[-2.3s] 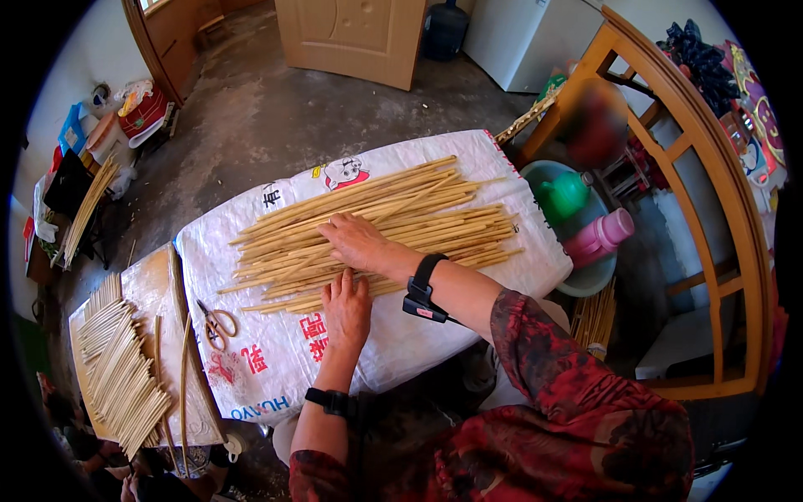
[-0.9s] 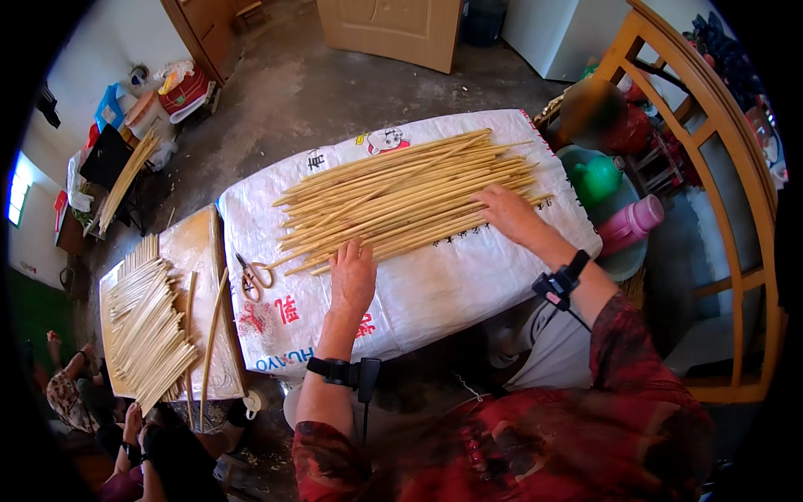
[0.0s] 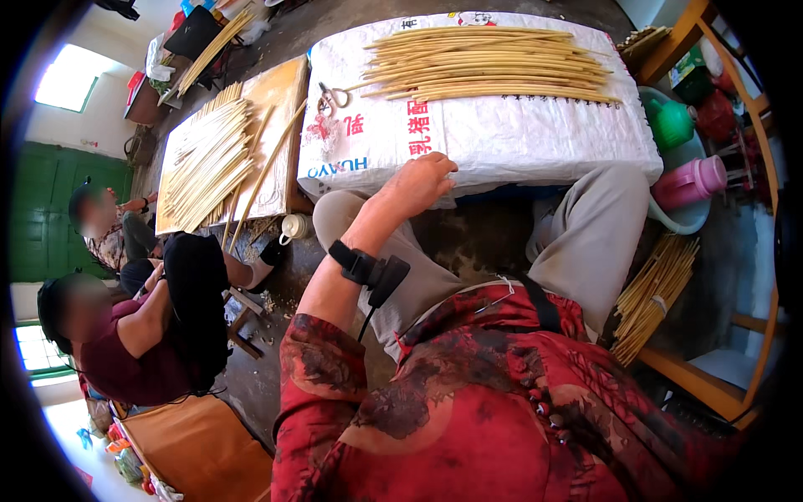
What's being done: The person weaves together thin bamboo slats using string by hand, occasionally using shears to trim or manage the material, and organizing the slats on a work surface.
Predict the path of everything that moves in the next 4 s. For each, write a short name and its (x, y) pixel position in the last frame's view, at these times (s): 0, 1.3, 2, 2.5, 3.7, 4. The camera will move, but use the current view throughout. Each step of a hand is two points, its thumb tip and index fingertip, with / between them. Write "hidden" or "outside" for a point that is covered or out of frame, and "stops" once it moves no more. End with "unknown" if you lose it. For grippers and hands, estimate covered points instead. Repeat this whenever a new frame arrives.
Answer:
metal shears with loop handles: (330, 98) (341, 96) (318, 103) (374, 66) (614, 135) (621, 134)
left hand: (451, 183)/(452, 170) (349, 112)/(335, 105) (318, 110)/(318, 115) (371, 86)/(374, 73) (354, 165)/(352, 158) (350, 185)/(347, 176)

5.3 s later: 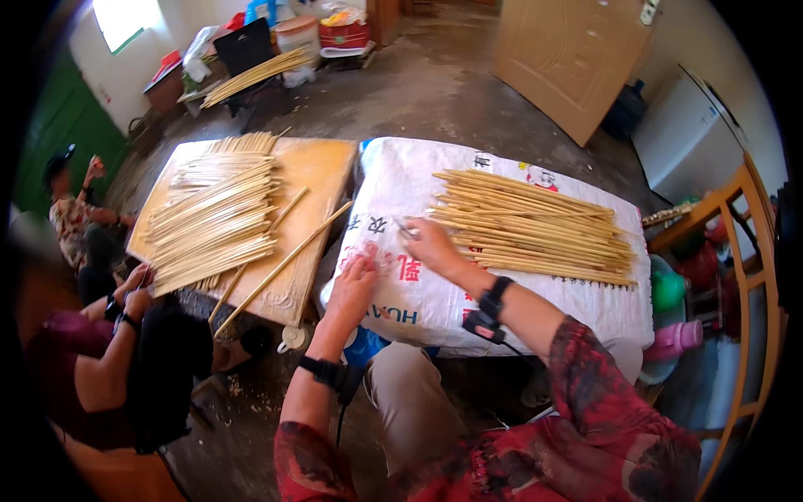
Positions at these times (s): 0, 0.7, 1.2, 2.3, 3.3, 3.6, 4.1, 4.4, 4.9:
metal shears with loop handles: (408, 231) (382, 242) stops
left hand: (368, 292)/(373, 275) (396, 294)/(400, 269) (524, 284)/(533, 250) (541, 327)/(542, 309) (479, 326)/(470, 319) (468, 318)/(460, 313) (419, 268)/(415, 267) (297, 282)/(292, 274) (234, 310)/(224, 296)
right hand: (399, 239)/(403, 234) (439, 234)/(437, 229) (544, 215)/(548, 193) (570, 221)/(570, 204) (561, 276)/(560, 258) (568, 277)/(566, 259) (602, 321)/(599, 305) (612, 327)/(611, 318) (614, 331)/(613, 323)

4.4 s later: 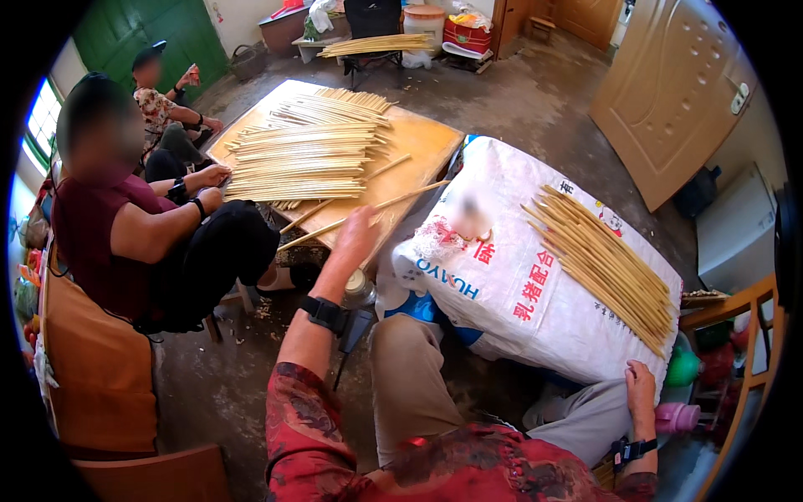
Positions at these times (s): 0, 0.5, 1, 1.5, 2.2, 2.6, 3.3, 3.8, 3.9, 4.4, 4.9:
pair of long bamboo sticks: (366, 213) (366, 213) (367, 190) (436, 167) (633, 294) (592, 302) (603, 301) hidden hidden hidden hidden
left hand: (385, 228)/(381, 220) (301, 237)/(297, 222) (313, 240)/(312, 236) (374, 259)/(370, 257) (604, 386)/(599, 394) (603, 260)/(613, 268) (584, 294)/(585, 303) (580, 311)/(576, 316) (579, 317)/(573, 320) (573, 326)/(570, 320) (572, 333)/(570, 325)
right hand: (632, 375)/(633, 366) (631, 379)/(633, 371) (629, 378)/(631, 371) (625, 376)/(627, 369) (639, 320)/(629, 313) (606, 341)/(593, 345) (626, 308)/(626, 304) (619, 308)/(619, 304) (621, 312)/(621, 307) (612, 284)/(621, 269) (615, 287)/(624, 270)

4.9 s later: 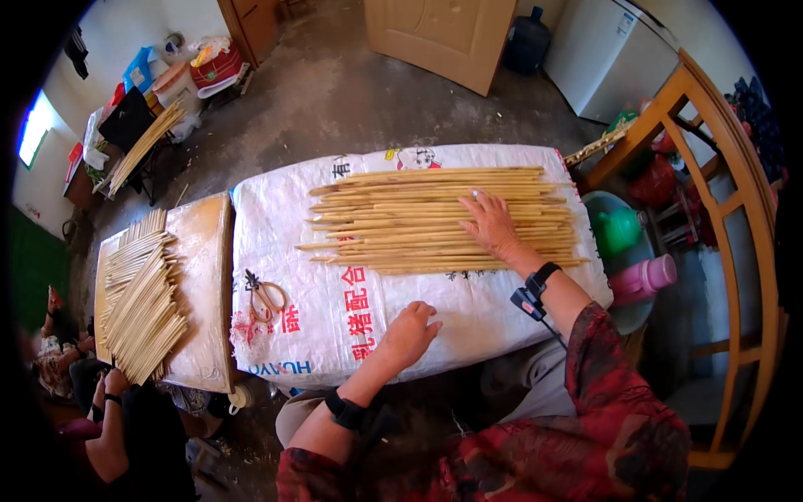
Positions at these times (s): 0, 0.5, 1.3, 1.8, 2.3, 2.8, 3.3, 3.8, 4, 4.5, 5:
pile of yellow bamboo slats: (437, 220) (444, 217) (441, 221) (454, 220) (453, 219) (445, 217) (445, 217) (445, 217) (445, 217) (443, 218) (442, 230)
left hand: (438, 325)/(432, 314) (414, 305)/(411, 286) (431, 351)/(431, 330) (427, 351)/(430, 330) (427, 338)/(431, 316) (426, 341)/(426, 322) (424, 341)/(428, 320) (433, 336)/(434, 318) (433, 332)/(433, 314) (439, 318)/(443, 296) (431, 311)/(438, 285)
right hand: (466, 227)/(464, 201) (500, 263)/(488, 253) (501, 271)/(498, 269) (482, 290)/(480, 285) (478, 254)/(476, 253) (494, 275)/(492, 275) (477, 286)/(476, 283) (485, 270)/(483, 267) (490, 265)/(489, 266) (442, 227)/(442, 204) (448, 215)/(444, 207)

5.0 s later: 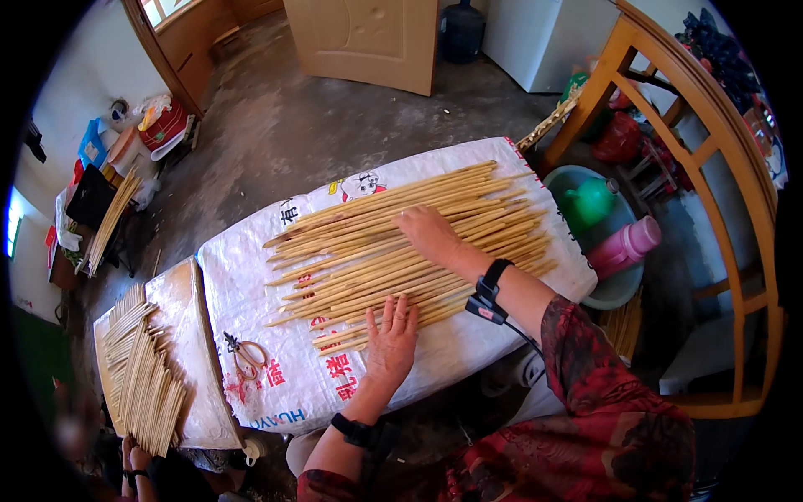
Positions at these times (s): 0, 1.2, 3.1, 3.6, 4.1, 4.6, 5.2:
pile of yellow bamboo slats: (408, 248) (403, 251) (401, 250) (399, 253) (400, 251) (386, 253) (386, 253)
single thin bamboo slat: hidden (384, 302) (371, 315) (374, 321) (383, 322) (393, 315) (405, 300)
left hand: (411, 335)/(411, 308) (417, 350)/(415, 326) (346, 310)/(371, 309) (358, 313)/(382, 315) (363, 316)/(387, 317) (370, 312)/(392, 314) (378, 300)/(400, 307)
right hand: (407, 235)/(402, 228) (403, 216)/(400, 218) (420, 225)/(413, 224) (421, 224)/(411, 224) (415, 217)/(410, 219) (419, 215)/(418, 213) (421, 217)/(416, 215)

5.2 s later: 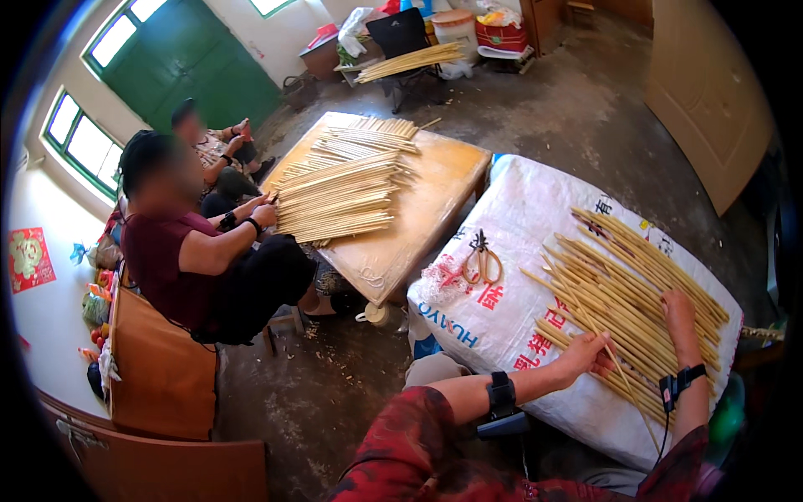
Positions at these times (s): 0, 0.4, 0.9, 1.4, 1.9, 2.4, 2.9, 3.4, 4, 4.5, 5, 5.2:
pile of yellow bamboo slats: (634, 305) (634, 305) (634, 305) (634, 305) (634, 305) (634, 305) (634, 305) (634, 305) (634, 305) (634, 305) (636, 318) (639, 322)
single thin bamboo slat: (607, 348) (607, 348) (610, 348) (607, 348) (609, 348) (607, 349) (608, 350) (610, 349) (609, 348) (606, 351) (590, 351) (584, 363)
left hand: (608, 331)/(611, 350) (608, 330)/(611, 350) (608, 329)/(612, 348) (606, 329)/(610, 348) (610, 330)/(613, 349) (609, 330)/(612, 350) (610, 331)/(612, 352) (612, 334)/(614, 353) (610, 333)/(611, 352) (608, 333)/(610, 352) (585, 328)/(593, 348) (578, 334)/(582, 353)
right hand: (666, 306)/(666, 301) (667, 306)/(666, 297) (671, 304)/(670, 298) (671, 302)/(669, 299) (669, 298)/(668, 299) (670, 298)/(669, 299) (672, 300)/(670, 298) (672, 300)/(670, 299) (671, 299)/(669, 298) (672, 303)/(671, 301) (672, 336)/(669, 332) (662, 353)/(660, 337)

